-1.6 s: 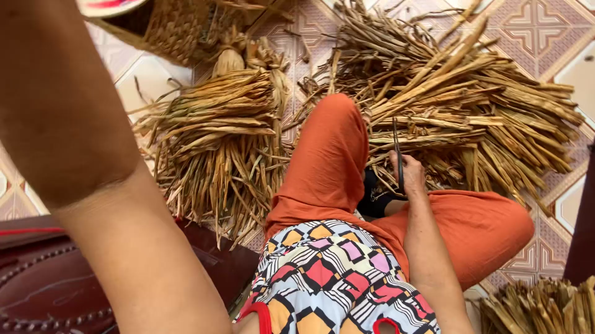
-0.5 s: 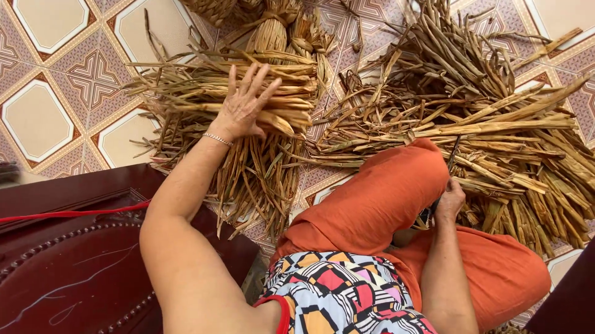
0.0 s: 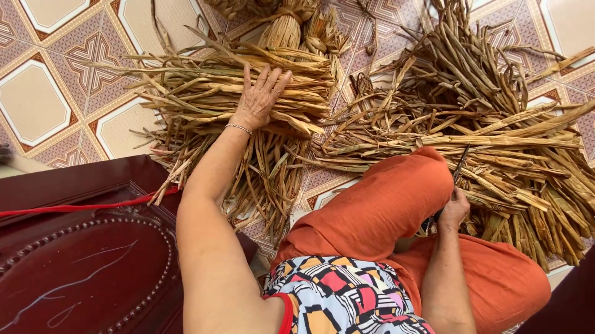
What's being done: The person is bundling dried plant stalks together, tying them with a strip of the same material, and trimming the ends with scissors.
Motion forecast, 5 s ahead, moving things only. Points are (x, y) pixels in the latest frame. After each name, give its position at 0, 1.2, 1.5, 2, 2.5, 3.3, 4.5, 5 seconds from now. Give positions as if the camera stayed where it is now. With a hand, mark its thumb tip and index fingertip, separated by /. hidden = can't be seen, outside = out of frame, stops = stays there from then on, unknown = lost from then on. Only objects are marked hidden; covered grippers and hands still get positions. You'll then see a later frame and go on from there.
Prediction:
black scissors: (456, 174) (464, 164) (463, 166) (470, 177) (472, 195) (510, 198) (510, 221) (556, 253)
large bundle of dried stalks: (237, 95) (238, 104) (238, 98) (242, 99) (242, 102) (258, 111) (429, 201) (430, 210)
left hand: (268, 110)/(290, 72) (277, 135)/(289, 94) (269, 110)/(291, 81) (272, 108)/(291, 72) (270, 103)/(279, 76) (267, 112)/(259, 60) (409, 201)/(433, 142) (414, 197)/(445, 129)
right hand: (445, 186)/(452, 182) (451, 185)/(449, 182) (450, 186)/(451, 183) (456, 189)/(460, 185) (466, 188)/(463, 192) (504, 191)/(495, 196) (493, 228)/(511, 229) (419, 270)/(419, 209)

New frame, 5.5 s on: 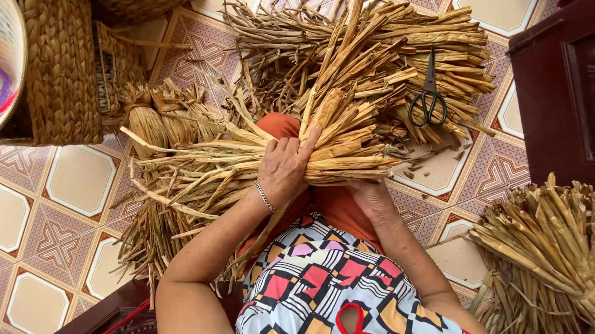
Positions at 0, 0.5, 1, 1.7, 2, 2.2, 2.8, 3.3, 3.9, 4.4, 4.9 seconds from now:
large bundle of dried stalks: (270, 165) (270, 161) (271, 168) (261, 173) (248, 173) (241, 178) (253, 165) (264, 165) (264, 176) (260, 176) (257, 164)
left hand: (307, 177)/(315, 124) (308, 163)/(321, 119) (313, 138)/(296, 117) (319, 196)/(314, 118) (317, 179)/(312, 129) (327, 176)/(315, 139) (339, 195)/(331, 104) (332, 192)/(328, 120) (342, 216)/(334, 133) (350, 215)/(342, 131) (339, 176)/(323, 100)
right hand: (352, 180)/(352, 157) (324, 207)/(322, 165) (336, 166)/(319, 137) (338, 170)/(327, 121) (334, 156)/(315, 122) (330, 166)/(313, 120) (327, 162)/(336, 143) (357, 179)/(380, 126) (364, 134)/(346, 134) (361, 137)/(349, 137) (369, 116)/(350, 111)

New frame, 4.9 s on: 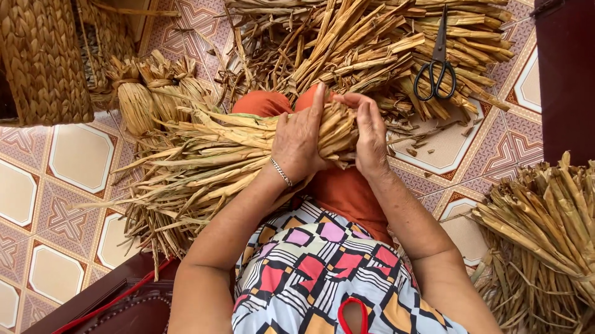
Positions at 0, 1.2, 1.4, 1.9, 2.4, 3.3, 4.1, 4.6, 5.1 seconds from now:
large bundle of dried stalks: (246, 156) (244, 163) (250, 147) (138, 188) (214, 183) (171, 283) (164, 261) outside (145, 296)
dried stalk tying strip: hidden hidden hidden hidden hidden hidden hidden (223, 145) (173, 93)
left hand: (334, 167)/(315, 86) (318, 141)/(306, 99) (288, 129)/(266, 92) (164, 177)/(132, 167) (233, 183)/(206, 142) outside outside outside outside
right hand: (365, 104)/(345, 98) (316, 103)/(312, 101) (300, 74)/(272, 48) (298, 61)/(267, 78) (266, 127)/(259, 129) (124, 303)/(91, 274) (105, 208)/(98, 215) (223, 165)/(205, 156) (186, 104)/(182, 99)

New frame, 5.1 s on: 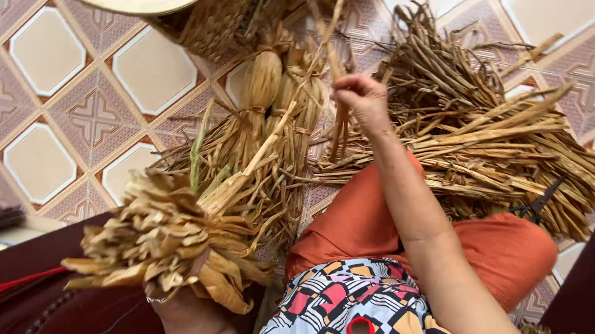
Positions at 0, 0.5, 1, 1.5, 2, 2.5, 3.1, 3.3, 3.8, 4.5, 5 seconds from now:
large bundle of dried stalks: (191, 232) (257, 189) (352, 188) (371, 208) (322, 174) (330, 175) (382, 189) (379, 188) (392, 195) (289, 142) (374, 185)
dried stalk tying strip: (337, 79) (545, 136) (521, 248) (571, 232) (417, 244) (415, 201) (420, 195) (447, 168) (458, 139) (577, 223) (525, 258)
left hand: (179, 308)/(158, 295) (257, 205)/(258, 170) (370, 202)/(379, 169) (389, 224)/(405, 187) (325, 179)/(333, 162) (338, 179)/(343, 166) (398, 201)/(410, 161) (394, 202)/(404, 165) (399, 214)/(414, 173) (309, 161)/(317, 129) (414, 214)/(414, 164)
right hand: (338, 94)/(340, 88) (566, 134)/(573, 123) (525, 251)/(524, 246) (512, 227)/(514, 226) (415, 250)/(421, 244) (483, 205)/(449, 203) (431, 195)/(434, 182) (447, 189)/(459, 179) (438, 182)/(467, 174) outside/(556, 202) (508, 252)/(508, 246)

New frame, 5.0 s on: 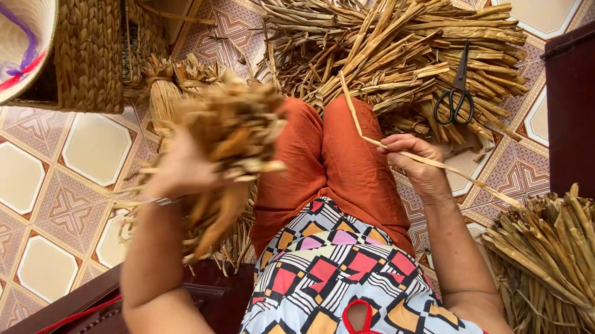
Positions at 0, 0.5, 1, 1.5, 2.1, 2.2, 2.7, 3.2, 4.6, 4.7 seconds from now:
large bundle of dried stalks: (223, 158) (264, 144) (264, 153) (265, 159) (272, 161) (273, 161) (275, 160) (272, 159) (266, 158) (266, 158)
dried stalk tying strip: (404, 153) (389, 195) (352, 151) (356, 117) (343, 127) (345, 130) (351, 133) (351, 136) (335, 128) (333, 126)
left hand: (269, 165)/(256, 122) (345, 143)/(337, 105) (345, 148)/(340, 104) (359, 161)/(348, 113) (369, 171)/(360, 122) (369, 168)/(360, 122) (364, 161)/(361, 135) (354, 137)/(349, 135) (344, 106)/(351, 105) (336, 101)/(346, 98)
right hand: (391, 155)/(388, 150) (367, 170)/(369, 163) (347, 143)/(349, 137) (347, 133)/(351, 127) (332, 112)/(337, 105) (335, 111)/(336, 105) (358, 118)/(360, 116) (353, 126)/(359, 123) (352, 148)/(358, 141) (349, 145)/(354, 136)

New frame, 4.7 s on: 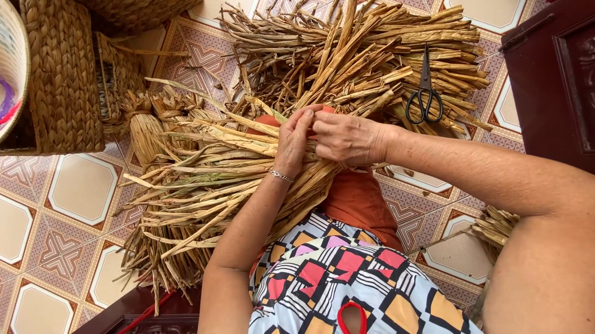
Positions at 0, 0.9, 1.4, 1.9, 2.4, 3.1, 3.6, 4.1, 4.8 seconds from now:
large bundle of dried stalks: (251, 174) (255, 169) (256, 168) (256, 167) (256, 165) (267, 173) (270, 169) (275, 175) (283, 172)
dried stalk tying strip: (311, 137) (335, 142) (336, 138) (330, 144) (333, 141) (348, 146) (352, 142) stops
left hand: (312, 113)/(322, 109) (334, 150)/(334, 137) (335, 140)/(331, 137) (317, 123)/(312, 126) (318, 133)/(302, 118) (332, 153)/(346, 140) (336, 154)/(346, 145) stops
right hand: (329, 154)/(332, 145) (330, 132)/(336, 133) (329, 131)/(335, 129) (340, 141)/(339, 138) (343, 152)/(338, 143) (358, 147)/(363, 126) (355, 148)/(358, 127) (350, 151)/(357, 129) (355, 150)/(361, 128)

